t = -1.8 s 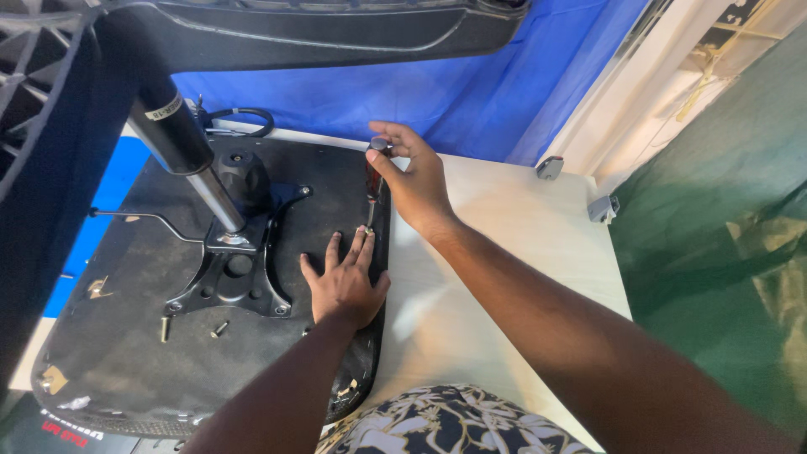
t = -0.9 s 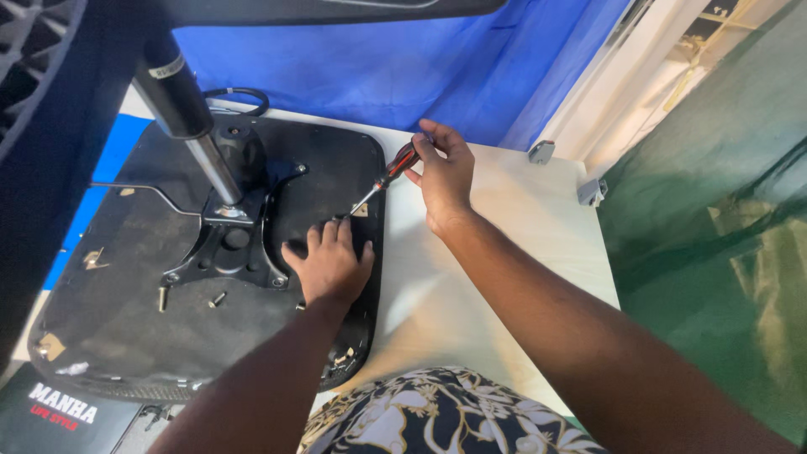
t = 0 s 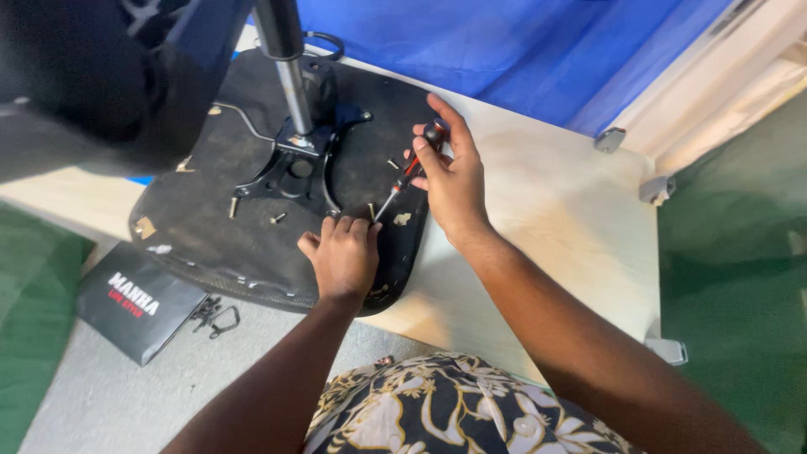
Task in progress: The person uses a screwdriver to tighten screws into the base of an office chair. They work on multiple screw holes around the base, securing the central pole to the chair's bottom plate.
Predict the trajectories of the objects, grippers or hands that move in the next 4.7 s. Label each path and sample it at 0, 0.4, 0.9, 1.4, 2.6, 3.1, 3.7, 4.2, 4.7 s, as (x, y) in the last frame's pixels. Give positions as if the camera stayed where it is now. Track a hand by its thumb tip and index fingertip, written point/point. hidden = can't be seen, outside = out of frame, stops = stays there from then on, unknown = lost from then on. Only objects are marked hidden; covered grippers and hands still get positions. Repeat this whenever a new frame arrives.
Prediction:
red and black screwdriver: (411, 169) (319, 191) (180, 174) (107, 175) (74, 181) (87, 184) (86, 203) (69, 202) (83, 209)
small metal screw: hidden hidden hidden (145, 230) (145, 229) (118, 230) stops
left hand: (375, 225)/(365, 231) (313, 248)/(303, 253) (190, 239)/(179, 237) (144, 232)/(133, 224) (148, 231)/(138, 226) (152, 239)/(143, 230) (153, 240)/(146, 231) (149, 244)/(144, 234) (151, 247)/(143, 236)
right hand: (417, 144)/(431, 105) (313, 178)/(321, 130) (175, 161)/(177, 119) (98, 165)/(93, 124) (73, 179)/(51, 139) (80, 164)/(71, 151) (82, 180)/(77, 195) (48, 171)/(54, 185) (58, 174)/(105, 169)

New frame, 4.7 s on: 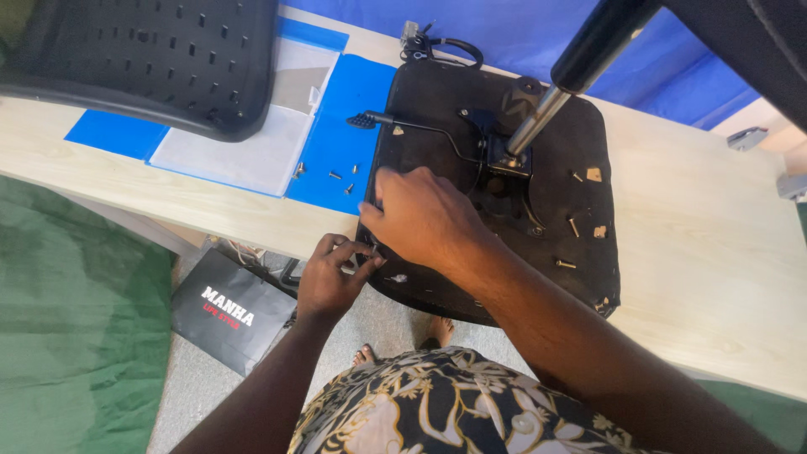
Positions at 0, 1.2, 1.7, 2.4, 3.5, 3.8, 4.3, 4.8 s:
red and black screwdriver: (376, 240) (385, 240) (396, 215) (393, 228) (398, 217) (397, 221) (395, 223) (401, 221)
right hand: (360, 207)/(384, 197) (411, 237)/(386, 230) (385, 216)/(387, 181) (396, 219)/(385, 187) (411, 202)/(406, 177) (404, 205)/(404, 183) (403, 206)/(401, 183) (412, 201)/(409, 177)

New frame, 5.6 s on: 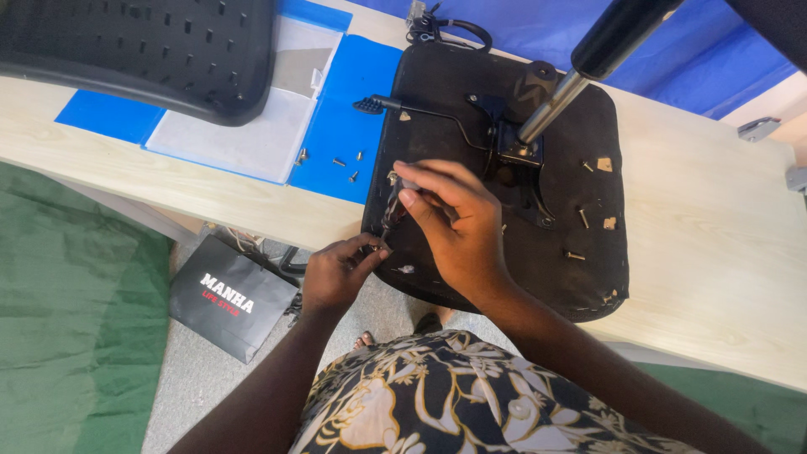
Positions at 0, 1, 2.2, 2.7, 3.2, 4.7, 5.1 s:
red and black screwdriver: (395, 208) (399, 209) (407, 191) (405, 197) (404, 201) (400, 201) (394, 211)
small metal screw: (378, 247) (384, 241) (393, 237) (382, 241) stops
right hand: (406, 198)/(399, 170) (402, 194)/(392, 175) (423, 177)/(403, 160) (418, 188)/(417, 152) (409, 191)/(411, 162) (407, 197)/(407, 165) (398, 200)/(400, 175)

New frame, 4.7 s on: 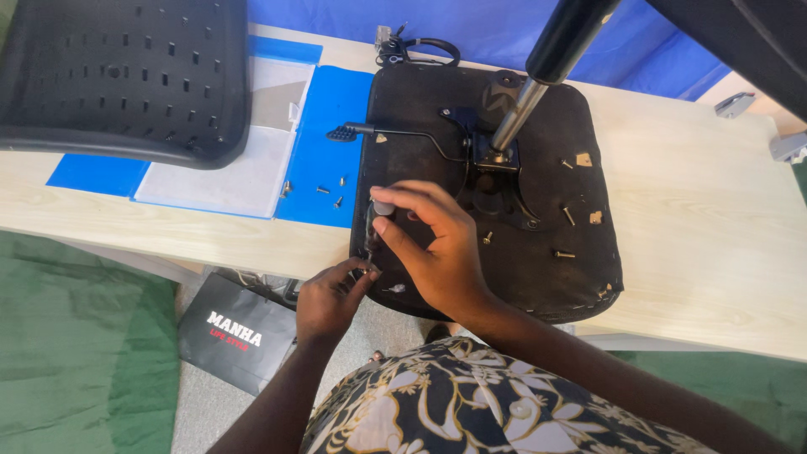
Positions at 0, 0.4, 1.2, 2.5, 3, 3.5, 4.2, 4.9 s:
right hand: (381, 225)/(377, 195) (373, 228)/(373, 205) (390, 214)/(377, 190) (381, 218)/(370, 195) (392, 209)/(375, 188) (387, 214)/(377, 187) (395, 209)/(378, 187) (387, 216)/(371, 192)

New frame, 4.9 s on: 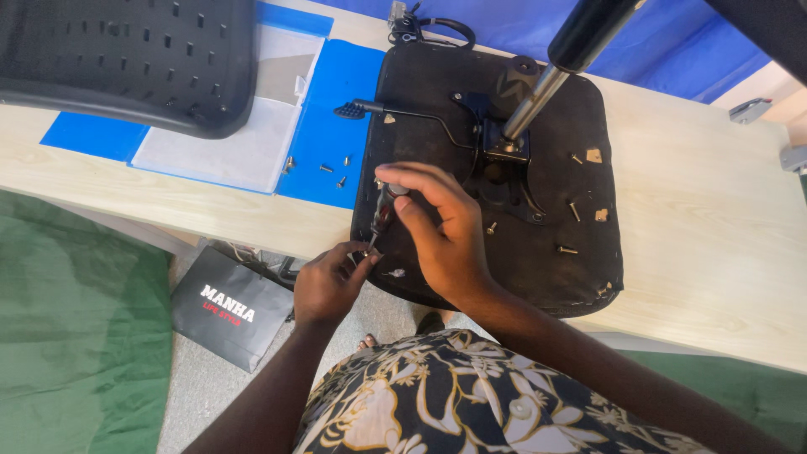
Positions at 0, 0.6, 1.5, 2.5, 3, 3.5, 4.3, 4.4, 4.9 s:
right hand: (396, 201)/(381, 174) (387, 205)/(377, 182) (389, 203)/(382, 171) (377, 209)/(374, 182) (373, 214)/(372, 186) (376, 218)/(371, 186) (377, 212)/(377, 178) (386, 203)/(379, 172) (378, 207)/(376, 180)

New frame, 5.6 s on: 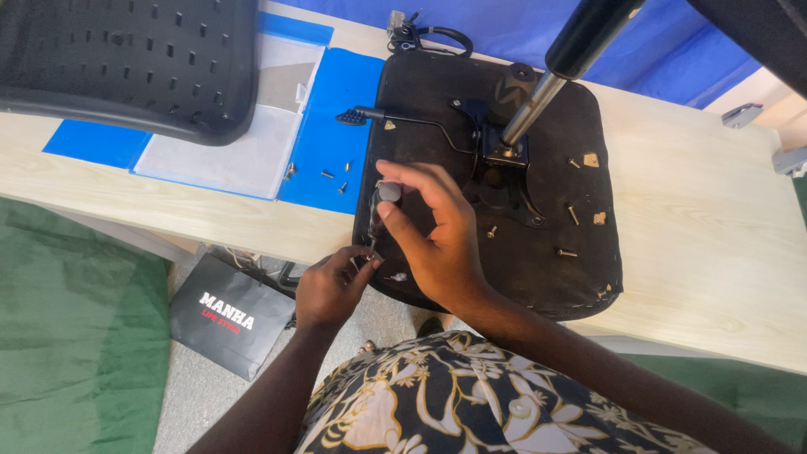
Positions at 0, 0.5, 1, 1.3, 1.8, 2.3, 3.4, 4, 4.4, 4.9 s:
right hand: (383, 208)/(381, 172) (382, 211)/(380, 178) (378, 212)/(375, 188) (390, 205)/(372, 182) (395, 206)/(375, 181) (389, 206)/(374, 180) (382, 214)/(379, 170) (386, 209)/(377, 178) (379, 215)/(373, 189) (372, 219)/(366, 193)

